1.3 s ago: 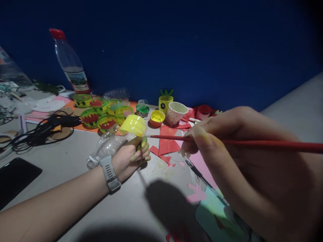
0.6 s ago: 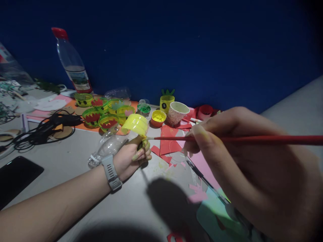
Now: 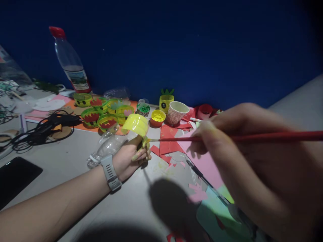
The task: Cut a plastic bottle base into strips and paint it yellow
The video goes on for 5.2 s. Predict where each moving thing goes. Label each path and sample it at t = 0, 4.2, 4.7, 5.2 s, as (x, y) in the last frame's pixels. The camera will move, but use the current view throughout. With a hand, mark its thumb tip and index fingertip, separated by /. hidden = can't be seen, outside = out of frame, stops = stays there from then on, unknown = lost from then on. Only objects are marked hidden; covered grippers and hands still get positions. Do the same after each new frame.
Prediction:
yellow-painted plastic bottle ring: (136, 125) hidden (138, 133) (135, 127)

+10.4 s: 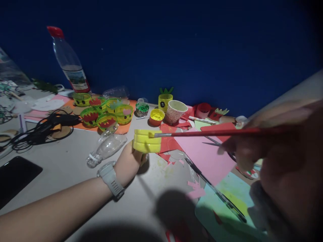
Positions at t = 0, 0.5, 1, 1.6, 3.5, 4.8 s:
yellow-painted plastic bottle ring: hidden (139, 136) (134, 132) (139, 129) hidden (142, 135)
red paintbrush: hidden hidden (270, 122) (296, 108) (273, 116) hidden

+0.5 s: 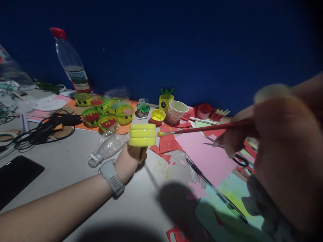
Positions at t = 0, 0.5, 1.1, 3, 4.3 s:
yellow-painted plastic bottle ring: (142, 134) (137, 130) (143, 128) hidden (145, 133)
red paintbrush: hidden (258, 119) (281, 107) (261, 114) (266, 111)
left hand: (146, 140)/(142, 155) (149, 141)/(144, 153) (158, 142)/(152, 150) unknown

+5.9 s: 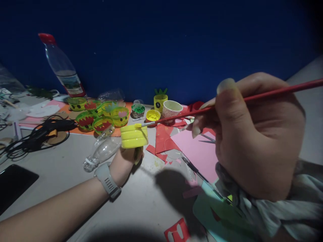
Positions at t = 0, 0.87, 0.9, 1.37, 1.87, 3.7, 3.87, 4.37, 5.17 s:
yellow-painted plastic bottle ring: (134, 136) (132, 132) (132, 132) (131, 133) (130, 132) hidden hidden (123, 146) (167, 150)
red paintbrush: (232, 103) (240, 100) (241, 99) (236, 100) (245, 97) (186, 137) (165, 143) (167, 151) (201, 155)
left hand: (144, 141)/(139, 155) (150, 139)/(140, 151) (149, 138)/(140, 151) (150, 145)/(138, 154) (151, 147)/(139, 155) unknown
right hand: (223, 81)/(223, 109) (217, 85)/(220, 111) (216, 85)/(218, 110) (239, 78)/(233, 104) (218, 86)/(218, 110) (154, 140)/(149, 107) (141, 157)/(144, 110) (140, 159)/(138, 130) (189, 157)/(184, 150)

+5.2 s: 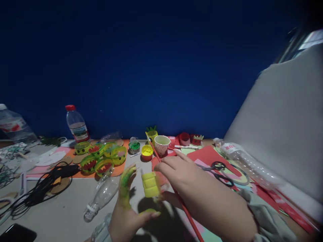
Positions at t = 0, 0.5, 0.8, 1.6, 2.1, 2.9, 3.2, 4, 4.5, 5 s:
yellow-painted plastic bottle ring: (152, 184) (151, 188) (154, 188) (154, 191) (154, 192) (149, 185) (150, 184) (152, 182) (146, 179) (145, 178)
red paintbrush: (173, 185) (172, 190) (193, 159) (167, 148) (168, 145) (190, 149) (195, 147) (200, 133) (162, 129) (160, 124)
left hand: (152, 207)/(133, 171) (155, 199)/(149, 181) (154, 200)/(148, 182) (156, 205)/(150, 185) (156, 203)/(149, 185) (152, 192)/(146, 180) (153, 191)/(146, 179) (154, 189)/(147, 178) (146, 184)/(142, 175) (145, 183)/(141, 173)
right hand: (167, 187)/(163, 182) (166, 184)/(153, 173) (166, 148)/(167, 148) (155, 150)/(153, 152) (158, 146)/(156, 150) (179, 145)/(178, 159) (184, 144)/(184, 158) (179, 136)/(178, 142) (155, 131)/(156, 137) (151, 129)/(154, 136)

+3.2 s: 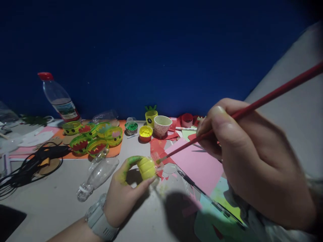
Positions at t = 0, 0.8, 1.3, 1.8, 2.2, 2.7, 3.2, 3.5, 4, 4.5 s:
yellow-painted plastic bottle ring: (149, 167) (151, 166) (144, 162) (143, 161) (142, 159) (138, 157) (134, 156) (139, 160) (146, 146) (146, 142)
red paintbrush: (237, 115) (237, 96) (166, 104) (163, 98) (162, 102) (166, 94) (161, 104) (165, 101) (170, 104) (193, 84)
left hand: (152, 175)/(144, 162) (153, 173)/(145, 161) (144, 167)/(140, 157) (143, 166)/(138, 155) (145, 166)/(138, 154) (136, 162)/(133, 153) (137, 162)/(131, 152) (141, 167)/(135, 155) (151, 151)/(144, 143) (149, 146)/(142, 139)
right hand: (216, 110)/(207, 136) (198, 103)/(191, 116) (156, 106)/(157, 115) (151, 105)/(155, 113) (151, 108)/(154, 117) (155, 96)/(153, 107) (151, 107)/(152, 116) (156, 103)/(156, 112) (160, 104)/(163, 113) (182, 84)/(182, 96)

